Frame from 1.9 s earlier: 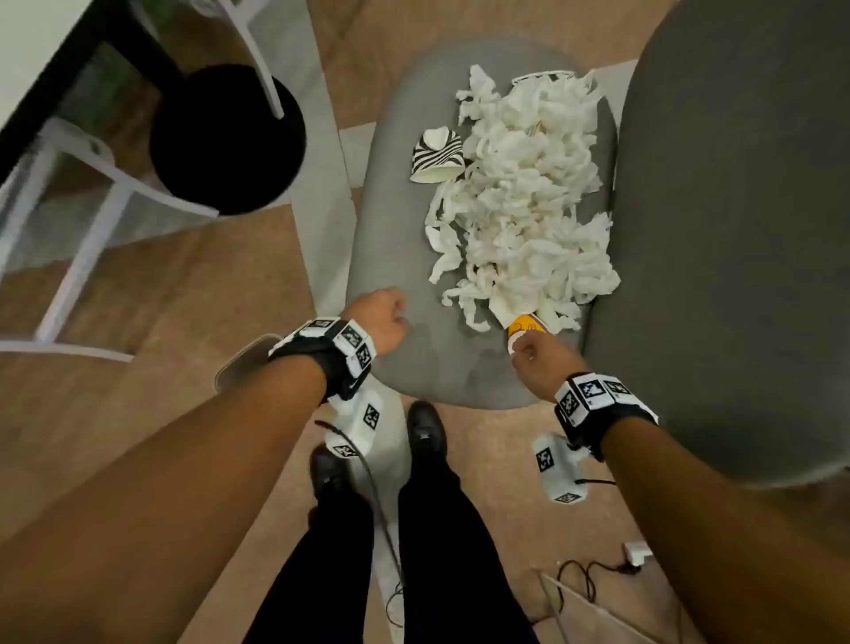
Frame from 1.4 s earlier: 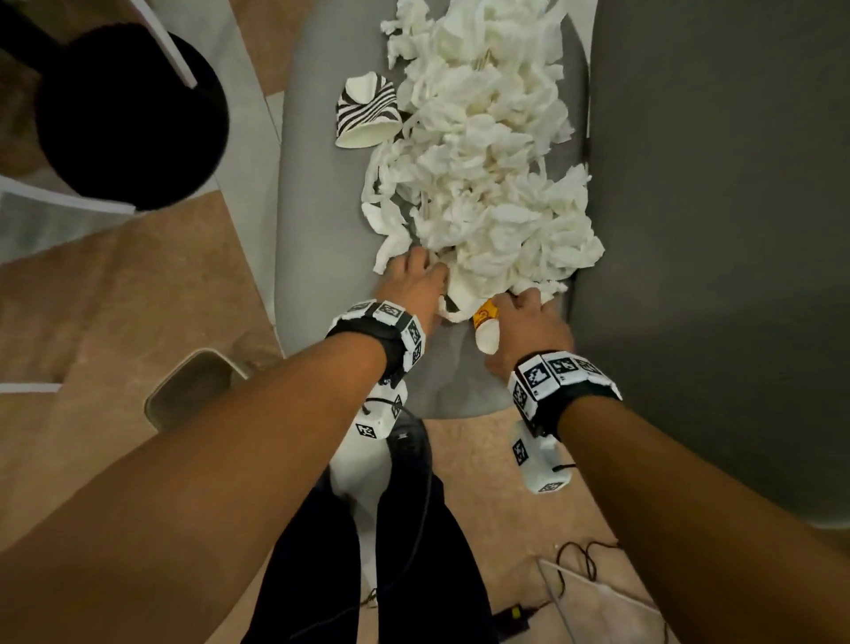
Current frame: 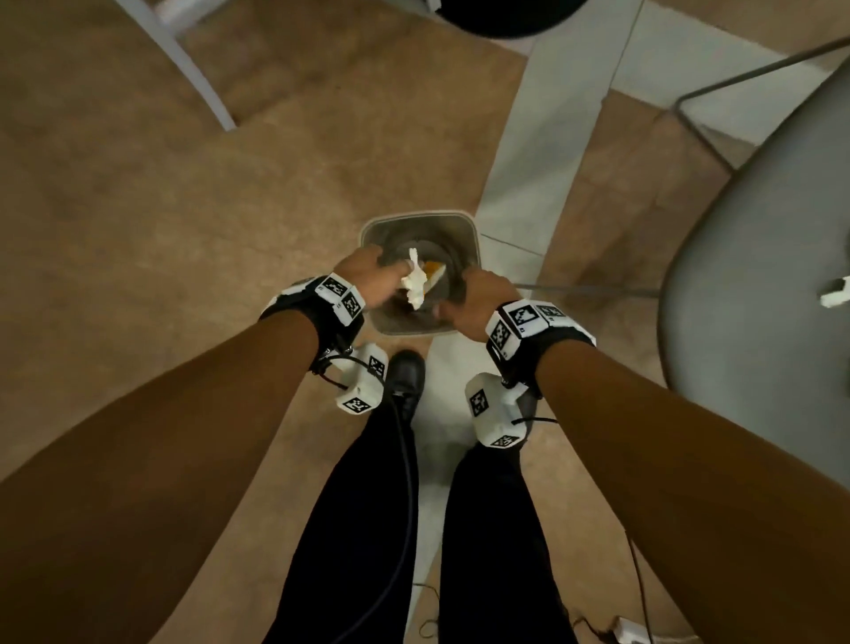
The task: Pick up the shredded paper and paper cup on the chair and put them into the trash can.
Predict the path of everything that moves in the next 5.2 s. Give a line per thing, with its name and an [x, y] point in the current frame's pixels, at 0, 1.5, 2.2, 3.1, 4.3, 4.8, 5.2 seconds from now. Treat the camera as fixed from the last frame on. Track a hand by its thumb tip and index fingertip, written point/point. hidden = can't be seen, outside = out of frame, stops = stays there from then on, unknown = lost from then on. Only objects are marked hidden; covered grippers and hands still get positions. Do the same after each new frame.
wad of shredded paper: hidden outside [807, 269] [744, 255] [417, 261] [460, 276] hidden
left hand: [411, 264]/[386, 258] outside [701, 297]/[711, 286] [706, 285]/[746, 183] [387, 270]/[380, 269] [468, 220]/[464, 229] [787, 229]/[796, 235]
right hand: [436, 306]/[456, 289] outside [798, 293]/[809, 263] [763, 264]/[742, 259] [432, 285]/[438, 283] [560, 259]/[562, 250] outside

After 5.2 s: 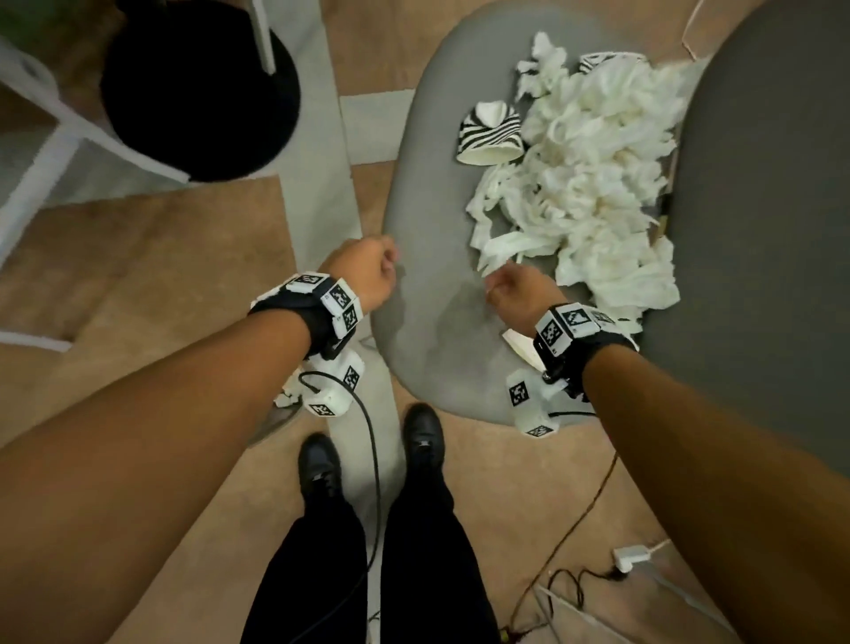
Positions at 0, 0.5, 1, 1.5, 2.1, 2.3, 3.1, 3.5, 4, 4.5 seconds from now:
crushed white paper cup: [522, 348] [523, 339] [524, 330] [516, 331] [381, 343] [300, 357] hidden hidden hidden hidden
strip of shredded paper: [497, 242] [517, 246] [500, 255] [492, 245] [337, 337] [271, 379] [225, 389] hidden hidden hidden
large wad of shredded paper: hidden hidden hidden hidden hidden hidden hidden [615, 262] [595, 264] [551, 268]
left hand: [387, 272]/[400, 269] [496, 264]/[501, 249] [491, 260]/[481, 206] [470, 259]/[449, 269] [331, 300]/[344, 307] [266, 347]/[255, 339] [209, 348]/[218, 341] [393, 259]/[405, 254] [570, 239]/[626, 184] [518, 220]/[527, 197]
right hand: [491, 291]/[483, 293] [545, 334]/[528, 302] [518, 291]/[526, 287] [505, 302]/[515, 297] [361, 313]/[376, 313] [275, 325]/[307, 330] [257, 345]/[276, 361] [494, 271]/[495, 270] [595, 274]/[583, 262] [540, 276]/[535, 258]

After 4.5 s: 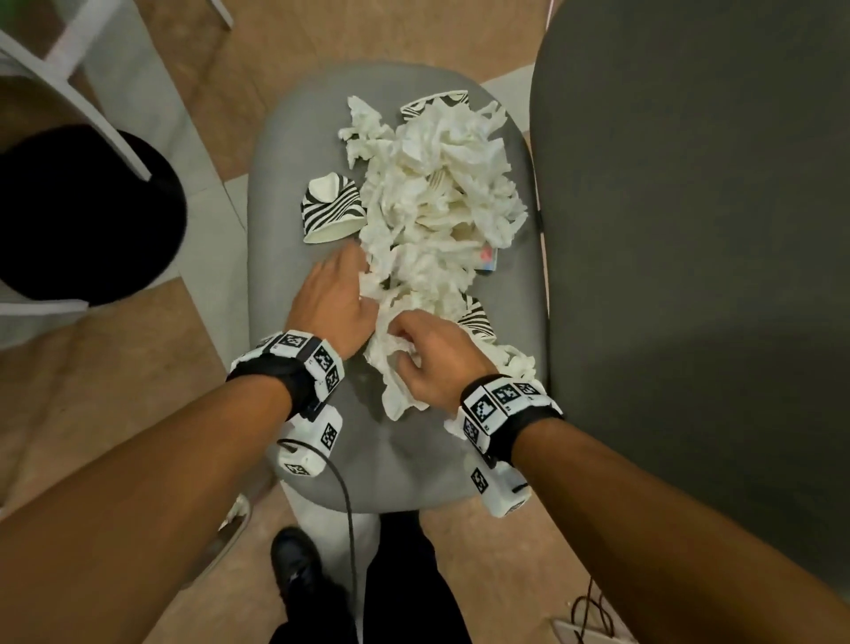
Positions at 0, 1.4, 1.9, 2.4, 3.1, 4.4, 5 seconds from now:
large wad of shredded paper: [396, 352] [239, 380] [250, 407] [137, 464] [133, 546] [244, 483] [244, 483]
small gray trash can: [223, 535] [223, 535] [223, 535] [223, 535] [223, 535] [200, 509] [122, 508]
left hand: [362, 302]/[365, 275] [237, 430]/[247, 411] [191, 435]/[199, 434] [101, 494]/[130, 491] [95, 576]/[110, 561] [137, 550]/[117, 552] [65, 569]/[49, 562]
right hand: [398, 355]/[391, 335] [220, 407]/[243, 361] [314, 412]/[304, 395] [111, 504]/[123, 485] [115, 566]/[113, 555] [192, 499]/[200, 481] [179, 431]/[181, 431]

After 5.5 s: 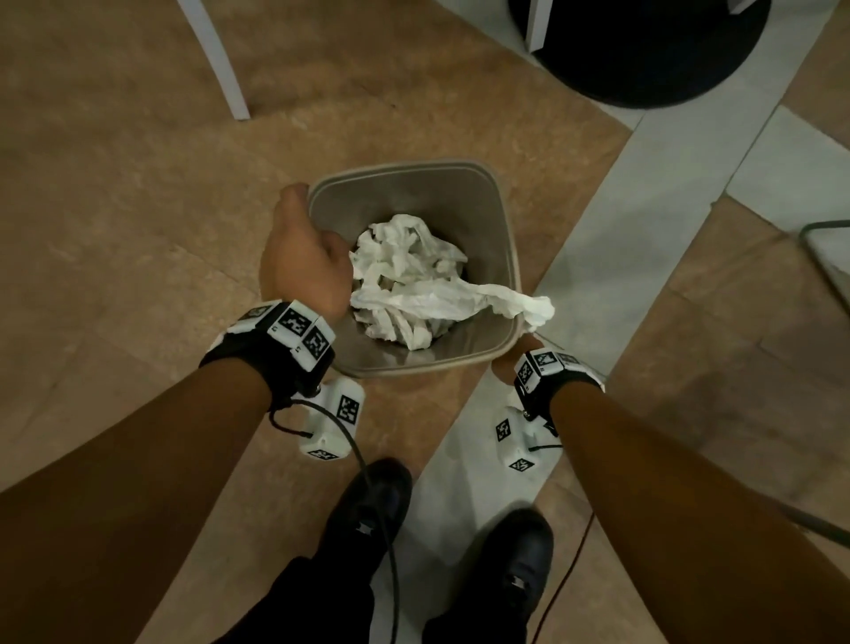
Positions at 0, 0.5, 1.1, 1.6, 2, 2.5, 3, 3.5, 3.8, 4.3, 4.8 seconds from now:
small gray trash can: [414, 266] [434, 253] [471, 360] [535, 452] stops
zebra-striped paper cup: outside outside outside outside outside outside outside [741, 320] [482, 354] [482, 437] [482, 437]
left hand: [320, 231]/[306, 191] [346, 211]/[333, 171] [387, 330]/[377, 286] [454, 367]/[447, 314] outside outside outside outside [568, 415]/[555, 358] outside/[838, 397] outside
right hand: [491, 347]/[491, 345] [523, 313]/[525, 311] [605, 327]/[595, 311] [606, 465]/[578, 442] unknown

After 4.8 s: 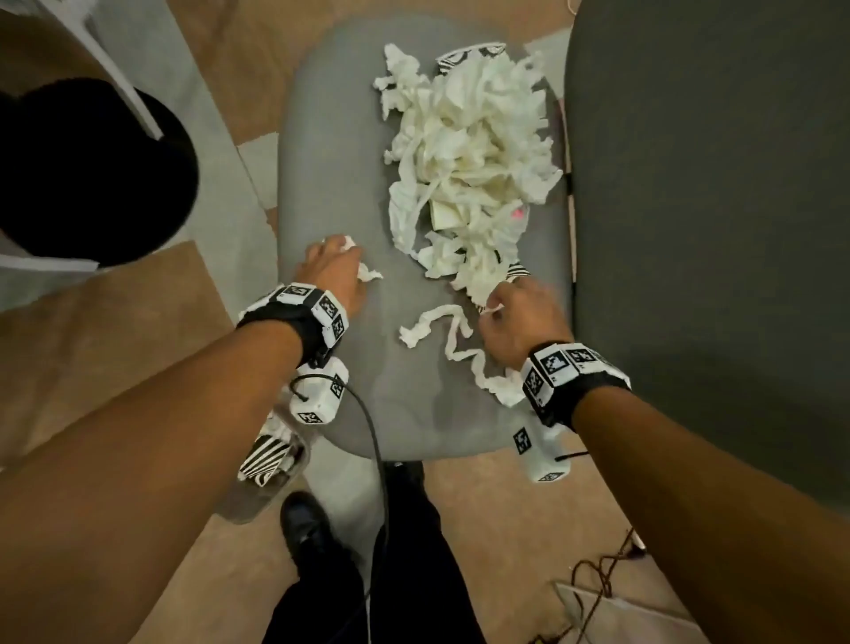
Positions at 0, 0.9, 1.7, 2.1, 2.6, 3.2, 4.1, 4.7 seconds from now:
small bunch of shredded paper: [359, 262] [386, 352] [203, 465] [216, 453] hidden hidden hidden hidden
zebra-striped paper cup: [513, 275] [513, 275] [513, 275] [513, 275] [513, 275] [473, 278] [393, 324] [305, 370]
strip of shredded paper: [404, 212] [404, 212] [404, 212] [404, 212] [404, 212] [415, 207] [359, 272] [247, 336]
left hand: [355, 289]/[361, 264] [401, 387]/[388, 332] [219, 489]/[199, 465] [203, 477]/[194, 462] [272, 306]/[281, 297] [403, 230]/[411, 202] [356, 315]/[363, 257] [250, 347]/[257, 358]
right hand: [484, 317]/[493, 311] [372, 345]/[381, 334] [215, 462]/[217, 445] [230, 457]/[234, 453] [423, 281]/[425, 273] [470, 280]/[479, 249] [378, 310]/[388, 242] [266, 364]/[277, 352]

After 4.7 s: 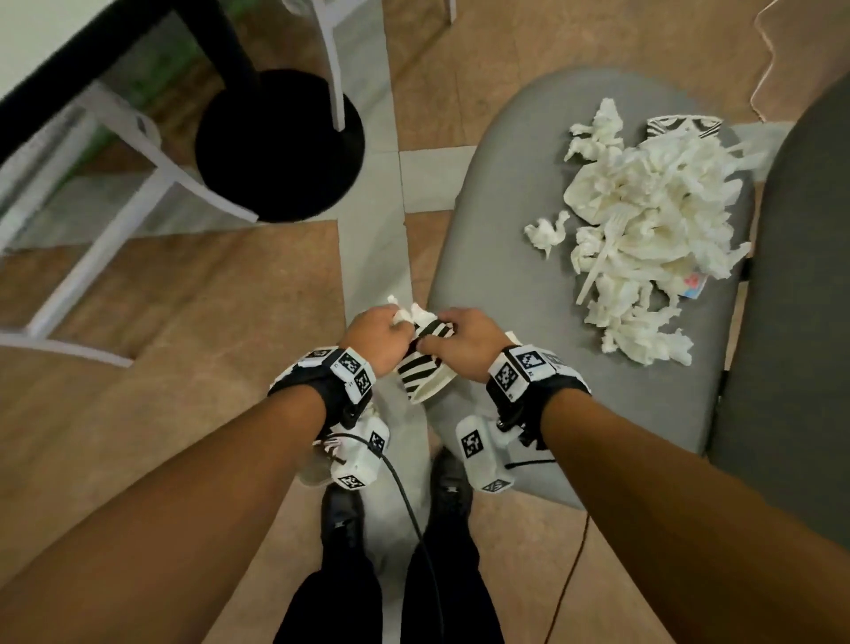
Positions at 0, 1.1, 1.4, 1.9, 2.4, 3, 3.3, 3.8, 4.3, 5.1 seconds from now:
zebra-striped paper cup: [425, 364] [347, 430] [347, 430] [347, 430] [347, 430] [347, 430] [347, 430] hidden hidden hidden
strip of shredded paper: [405, 315] [305, 407] hidden hidden hidden hidden hidden hidden hidden hidden
wad of shredded paper: [643, 332] [643, 332] [643, 332] [614, 317] [609, 315] [560, 316] [533, 299] [415, 314] [316, 390] [328, 428]
left hand: [405, 325]/[405, 337] [289, 415]/[296, 424] [375, 322]/[380, 321] [584, 261]/[602, 231] [565, 279]/[570, 275] [544, 283]/[545, 299] [535, 291]/[540, 283] [403, 313]/[418, 302] [313, 401]/[319, 395] [309, 387]/[319, 382]
right hand: [417, 344]/[423, 338] [328, 409]/[322, 411] [429, 344]/[423, 345] [627, 346]/[612, 303] [611, 342]/[608, 328] [554, 330]/[551, 314] [522, 308]/[522, 290] [399, 334]/[411, 302] [322, 404]/[327, 406] [371, 394]/[363, 392]

